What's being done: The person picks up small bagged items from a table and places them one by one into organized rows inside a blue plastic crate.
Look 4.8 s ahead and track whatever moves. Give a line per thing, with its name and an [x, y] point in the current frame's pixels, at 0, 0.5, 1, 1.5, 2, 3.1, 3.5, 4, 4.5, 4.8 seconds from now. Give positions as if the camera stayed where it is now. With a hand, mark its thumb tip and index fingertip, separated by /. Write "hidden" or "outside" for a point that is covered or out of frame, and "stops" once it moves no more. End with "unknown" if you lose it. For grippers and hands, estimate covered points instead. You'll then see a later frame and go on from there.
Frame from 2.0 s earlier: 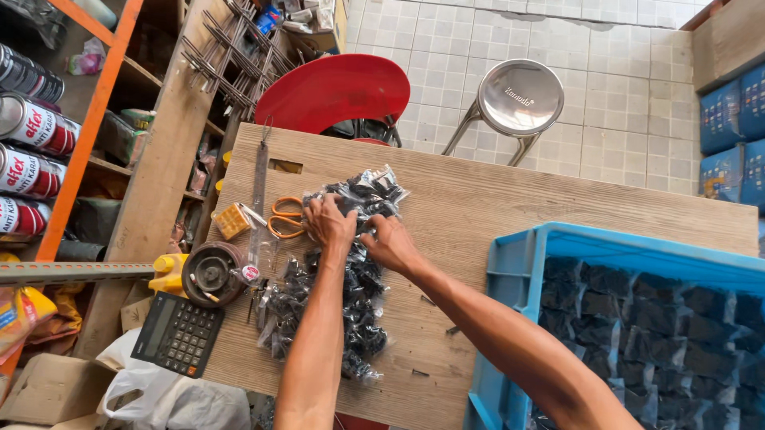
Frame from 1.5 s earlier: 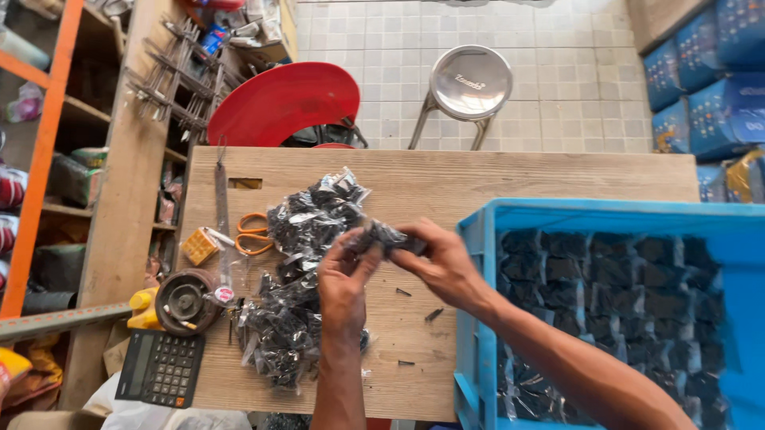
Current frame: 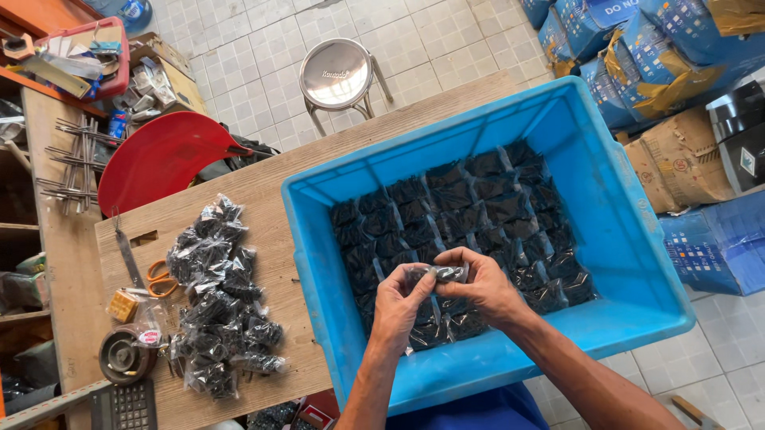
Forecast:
small clear bag of black screws: [438, 275] [428, 268] [423, 227] [419, 214] hidden hidden hidden hidden hidden hidden
small clear bag of black screws: hidden hidden hidden hidden hidden [205, 285] [186, 275] [355, 246] [446, 249] [436, 262]
left hand: [436, 274]/[431, 267] [435, 270]/[429, 264] [418, 223]/[411, 226] [407, 217]/[394, 217] [394, 217]/[386, 212] [202, 293]/[201, 296] [190, 279]/[154, 269] [350, 265]/[347, 241] [421, 260]/[432, 254] [438, 268]/[430, 261]
right hand: [432, 291]/[436, 262] [439, 268]/[440, 261] [432, 219]/[431, 219] [430, 205]/[433, 205] [403, 235]/[399, 204] [204, 271]/[227, 249] [188, 273]/[200, 264] [355, 260]/[356, 243] [443, 253]/[445, 246] [437, 262]/[439, 261]

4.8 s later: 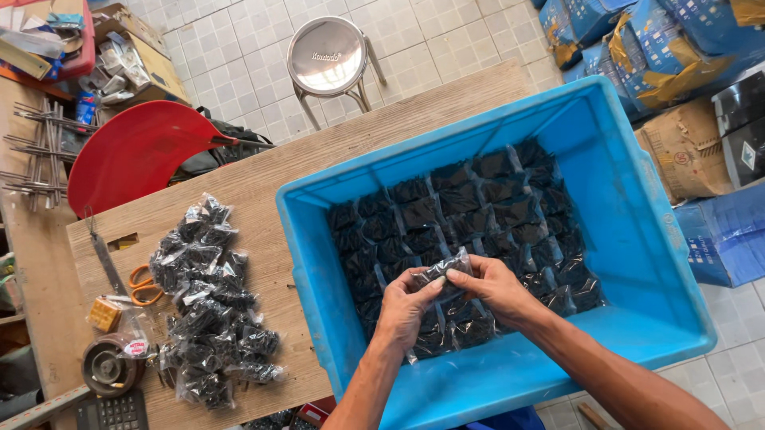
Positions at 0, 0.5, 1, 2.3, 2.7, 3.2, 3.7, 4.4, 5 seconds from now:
small clear bag of black screws: [441, 272] [428, 246] [431, 240] hidden hidden hidden hidden hidden hidden
small clear bag of black screws: hidden hidden hidden [192, 317] [187, 329] [274, 291] [474, 269] [494, 283] [501, 269]
left hand: [444, 279]/[435, 270] [429, 246]/[414, 245] [424, 228]/[410, 220] [206, 330]/[179, 316] [199, 341]/[183, 330] [283, 327]/[268, 284] [481, 292]/[474, 285] [495, 284]/[485, 267] [504, 277]/[487, 257]
right hand: [444, 273]/[444, 270] [441, 241]/[440, 234] [443, 230]/[445, 224] [201, 315]/[184, 312] [200, 321]/[190, 317] [262, 321]/[269, 298] [479, 259]/[477, 258] [527, 259]/[503, 254] [509, 279]/[517, 251]

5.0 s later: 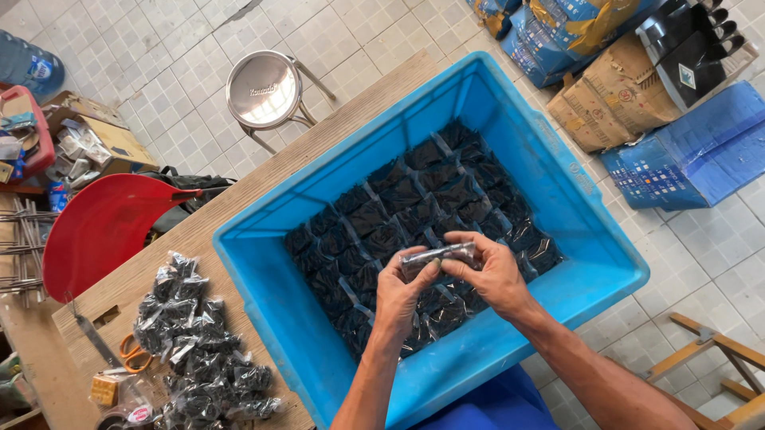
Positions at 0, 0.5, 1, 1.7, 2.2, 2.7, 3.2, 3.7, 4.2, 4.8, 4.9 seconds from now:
small clear bag of black screws: [438, 257] [463, 226] [483, 211] [463, 216] hidden hidden hidden hidden hidden hidden hidden
small clear bag of black screws: hidden hidden hidden hidden hidden [208, 312] [218, 308] [220, 328] [361, 295] [401, 292] [393, 281]
left hand: [438, 265]/[424, 248] [463, 229]/[457, 229] [477, 204]/[463, 209] [444, 219]/[445, 217] [315, 291]/[320, 284] [187, 397]/[197, 394] [197, 370]/[203, 367] [214, 353]/[223, 336] [365, 314]/[356, 301] [312, 303]/[370, 269] [314, 303]/[376, 271]
right hand: [442, 266]/[448, 237] [459, 226]/[468, 221] [489, 185]/[497, 190] [463, 206]/[480, 175] [431, 207]/[445, 172] [202, 327]/[215, 316] [208, 318]/[226, 304] [216, 346]/[222, 309] [367, 302]/[367, 290] [406, 286]/[405, 267] [394, 291]/[405, 274]

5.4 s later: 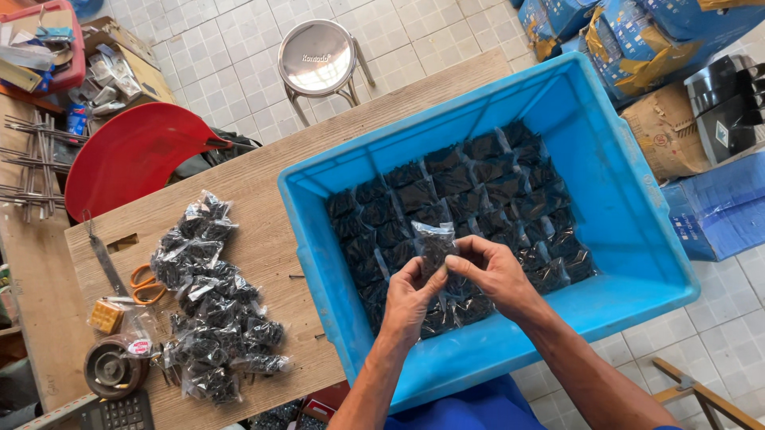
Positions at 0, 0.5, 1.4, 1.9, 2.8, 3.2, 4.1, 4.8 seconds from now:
small clear bag of black screws: [434, 247] [449, 256] [439, 264] [428, 256] [375, 204] [371, 203] hidden hidden
left hand: [452, 268]/[447, 263] [406, 251]/[443, 241] [453, 275]/[449, 282] [435, 271]/[423, 258] [354, 194]/[349, 199] [351, 198]/[343, 192] [219, 277]/[218, 276] [197, 308]/[212, 313]
right hand: [440, 260]/[438, 251] [454, 268]/[446, 246] [439, 265]/[444, 258] [452, 237]/[450, 225] [382, 191]/[383, 180] [382, 194]/[378, 188] [352, 212]/[342, 195] [216, 319]/[187, 296]

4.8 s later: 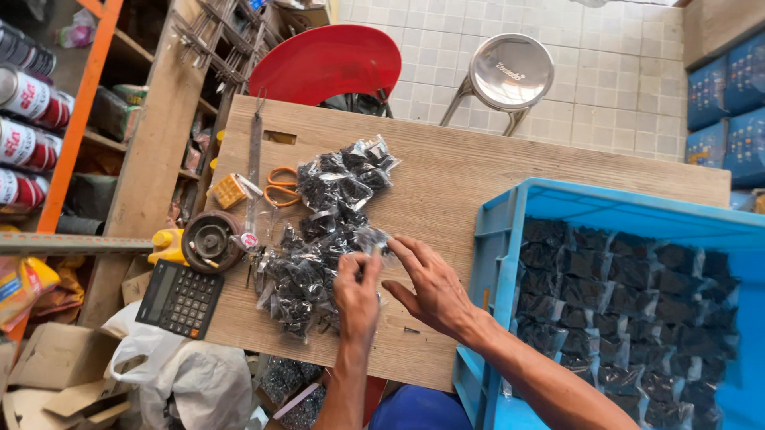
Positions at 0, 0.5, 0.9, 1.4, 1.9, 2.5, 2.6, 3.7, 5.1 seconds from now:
small clear bag of black screws: [369, 242] [575, 304] [635, 345] [672, 370] [658, 365] [659, 370] [661, 369] [647, 365] [503, 234]
left hand: [377, 253]/[380, 265] [579, 319]/[564, 305] [644, 342]/[638, 342] [666, 352]/[649, 337] [670, 374]/[649, 358] [673, 364]/[662, 357] [663, 369]/[654, 353] [638, 356]/[634, 358] [514, 228]/[498, 225]
right hand: [395, 277]/[389, 241] [595, 313]/[573, 305] [691, 360]/[644, 332] [670, 373]/[664, 356] [665, 384]/[661, 355] [633, 379]/[633, 344] [635, 378]/[640, 345] [639, 384]/[657, 340] [515, 239]/[510, 238]

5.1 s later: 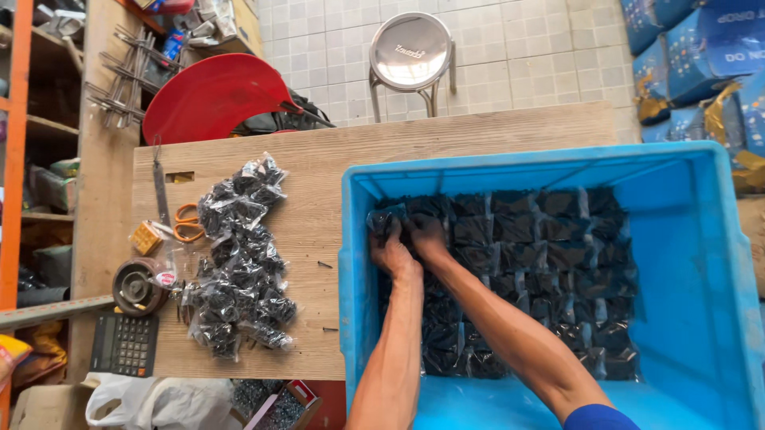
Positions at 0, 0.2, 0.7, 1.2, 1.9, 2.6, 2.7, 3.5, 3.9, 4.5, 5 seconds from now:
small clear bag of black screws: hidden hidden hidden hidden hidden [241, 269] [240, 270] [237, 264] [301, 294] [469, 338] [489, 320]
left hand: [397, 214]/[383, 214] [388, 209]/[382, 210] [392, 223]/[393, 216] [411, 240]/[399, 208] [398, 221]/[397, 196] [236, 299]/[231, 296] [235, 291]/[233, 285] [220, 282]/[221, 274] [319, 306]/[303, 282] [453, 338]/[459, 326] [504, 335]/[490, 325]
right hand: [397, 224]/[399, 223] [395, 223]/[399, 223] [403, 219]/[411, 225] [418, 240]/[428, 209] [410, 231]/[411, 209] [243, 278]/[255, 259] [241, 280]/[255, 259] [244, 269]/[249, 255] [317, 296]/[318, 267] [534, 320]/[519, 305] [548, 327]/[518, 306]

